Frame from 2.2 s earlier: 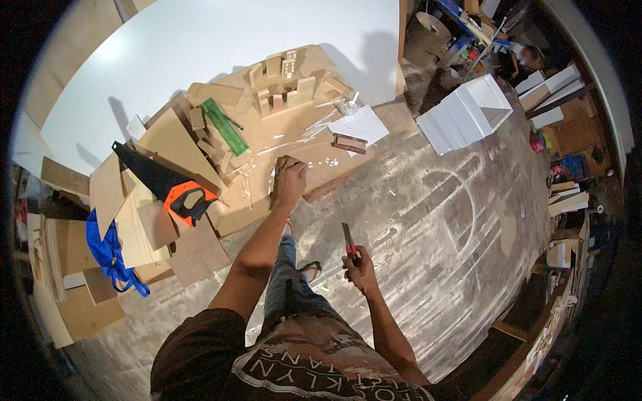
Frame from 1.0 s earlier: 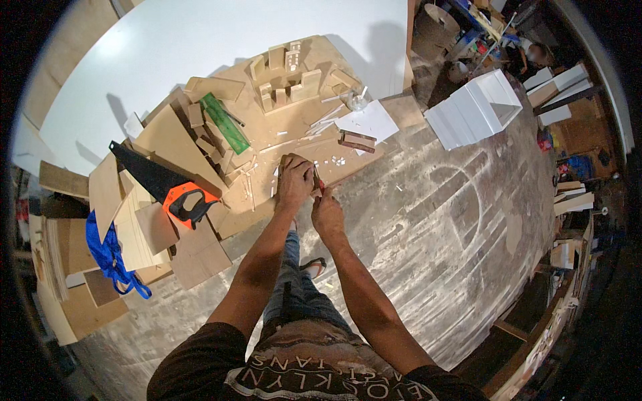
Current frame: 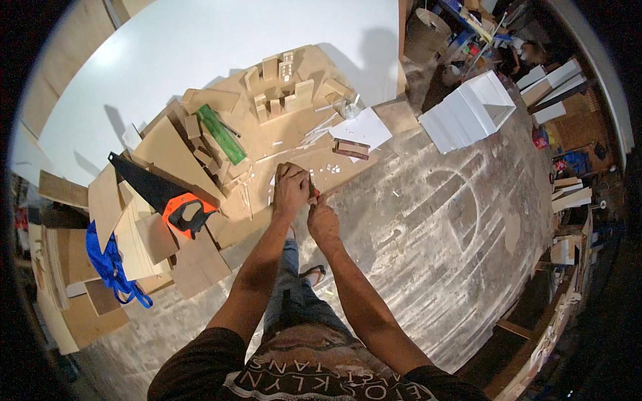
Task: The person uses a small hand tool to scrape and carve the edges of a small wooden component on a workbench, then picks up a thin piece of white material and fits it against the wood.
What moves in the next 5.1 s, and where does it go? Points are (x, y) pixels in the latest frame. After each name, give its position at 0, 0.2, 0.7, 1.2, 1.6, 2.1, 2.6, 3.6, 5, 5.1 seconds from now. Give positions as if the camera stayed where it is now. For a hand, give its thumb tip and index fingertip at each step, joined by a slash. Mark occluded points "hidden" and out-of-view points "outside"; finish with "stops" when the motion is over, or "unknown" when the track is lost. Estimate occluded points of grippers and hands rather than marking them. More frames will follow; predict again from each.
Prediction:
red utility knife: (315, 191) (316, 190) (316, 192) (320, 201) (320, 201) (318, 201) (319, 200) (338, 189) (353, 227) (353, 228)
thin white strip: (310, 172) (311, 171) (311, 172) hidden hidden hidden hidden (316, 171) (311, 181) (305, 184)
left hand: (304, 178)/(306, 174) (306, 177)/(307, 173) (307, 179)/(308, 175) (312, 188)/(312, 185) (312, 189)/(313, 187) (313, 187)/(313, 184) (309, 185)/(310, 184) (314, 183)/(314, 177) (312, 185)/(312, 177) (305, 185)/(303, 176)
right hand: (309, 210)/(320, 201) (313, 203)/(330, 192) (313, 204)/(323, 199) (318, 210)/(325, 212) (316, 213)/(322, 212) (314, 209)/(320, 210) (316, 206)/(323, 209) (334, 197)/(337, 202) (348, 233)/(351, 239) (348, 235)/(350, 241)

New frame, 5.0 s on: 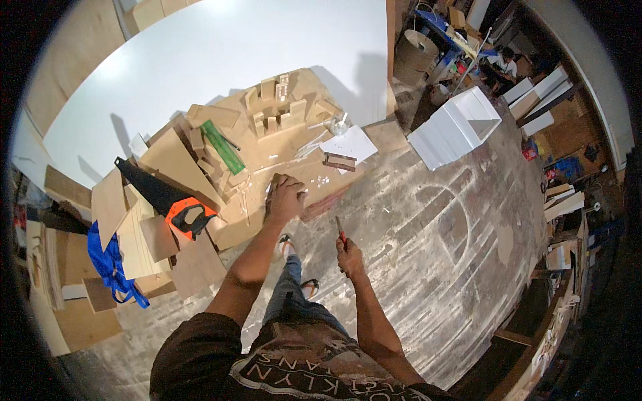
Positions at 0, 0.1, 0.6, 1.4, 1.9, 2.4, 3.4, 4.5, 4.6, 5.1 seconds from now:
red utility knife: (342, 235) (342, 236) (335, 242) (321, 222) (310, 211) (310, 210) (308, 208) (314, 211) (309, 213) (309, 208)
right hand: (337, 240)/(340, 246) (337, 242)/(339, 248) (331, 248)/(335, 253) (318, 228)/(324, 231) (307, 216)/(313, 221) (307, 216)/(313, 220) (307, 214)/(313, 218) (310, 220)/(315, 222) (310, 220)/(314, 225) (306, 212)/(311, 218)

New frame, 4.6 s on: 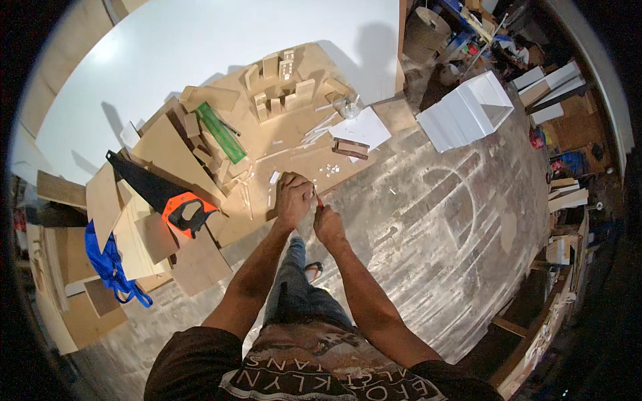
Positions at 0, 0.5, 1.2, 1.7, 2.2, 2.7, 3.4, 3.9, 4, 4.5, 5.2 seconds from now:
red utility knife: (319, 200) (320, 195) (337, 191) (325, 176) (356, 168) (383, 227) (377, 253) (366, 254) (366, 253) (366, 260) (327, 207)
left hand: (312, 190)/(313, 187) (312, 186)/(312, 183) (312, 188)/(310, 183) (306, 191)/(305, 187) (310, 182)/(310, 180) (301, 172)/(302, 170) (310, 182)/(310, 179) (307, 191)/(308, 187) stops
right hand: (320, 209)/(324, 213) (317, 200)/(322, 206) (328, 197)/(333, 195) (320, 178)/(325, 178) (346, 176)/(350, 176) (370, 233)/(371, 231) (367, 261)/(370, 260) (356, 262)/(360, 260) (357, 262)/(361, 260) (357, 268)/(361, 267) (329, 209)/(330, 212)

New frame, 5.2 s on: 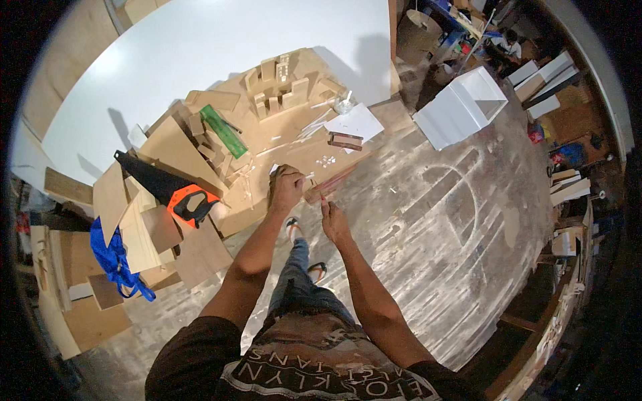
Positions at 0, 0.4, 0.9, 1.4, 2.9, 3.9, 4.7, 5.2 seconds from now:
red utility knife: (323, 199) (317, 191) (316, 192) (315, 192) (314, 192) (330, 236) (341, 237) (322, 196)
left hand: (301, 180)/(302, 178) (301, 180)/(303, 179) (302, 182)/(307, 177) (302, 183)/(308, 178) (302, 183)/(308, 177) (336, 226)/(344, 230) (340, 236)/(344, 240) (302, 189)/(309, 176)
right hand: (324, 201)/(326, 205) (318, 194)/(321, 200) (315, 196)/(319, 201) (316, 196)/(320, 197) (313, 195)/(318, 203) (336, 251)/(338, 240) (339, 250)/(346, 246) (322, 202)/(324, 203)

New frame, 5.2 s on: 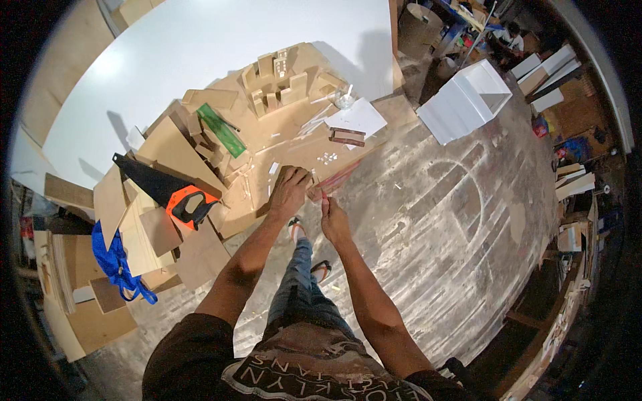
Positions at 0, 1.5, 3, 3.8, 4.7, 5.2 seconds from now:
red utility knife: (323, 194) (320, 193) (318, 192) (317, 187) (360, 214) (353, 230)
left hand: (302, 188)/(309, 175) (307, 192)/(310, 180) (306, 177)/(309, 175) (300, 179)/(299, 173) (307, 171)/(306, 163) (309, 167)/(310, 163)
right hand: (323, 200)/(325, 201) (317, 199)/(324, 203) (315, 196)/(322, 201) (317, 194)/(324, 196) (354, 217)/(359, 224) (349, 234)/(353, 239)

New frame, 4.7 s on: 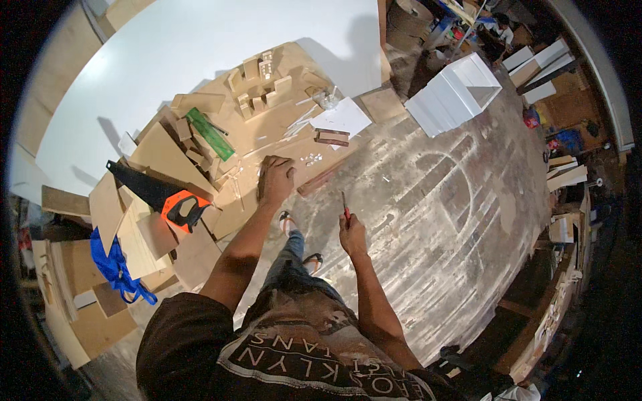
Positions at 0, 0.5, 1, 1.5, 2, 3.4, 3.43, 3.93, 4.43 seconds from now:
red utility knife: (346, 212) (340, 226) (357, 246) (352, 247) (351, 251) (352, 258) stops
left hand: (295, 171)/(293, 163) (297, 167)/(298, 163) (306, 165)/(307, 163) (295, 165)/(297, 163) (286, 167)/(287, 164) (298, 162)/(298, 159) (296, 162)/(296, 159) (289, 170)/(289, 168) (285, 180)/(284, 177)
right hand: (340, 215)/(345, 220) (336, 230)/(340, 235) (351, 248)/(355, 255) (347, 250)/(352, 254) (345, 254)/(351, 258) (346, 259)/(351, 264) stops

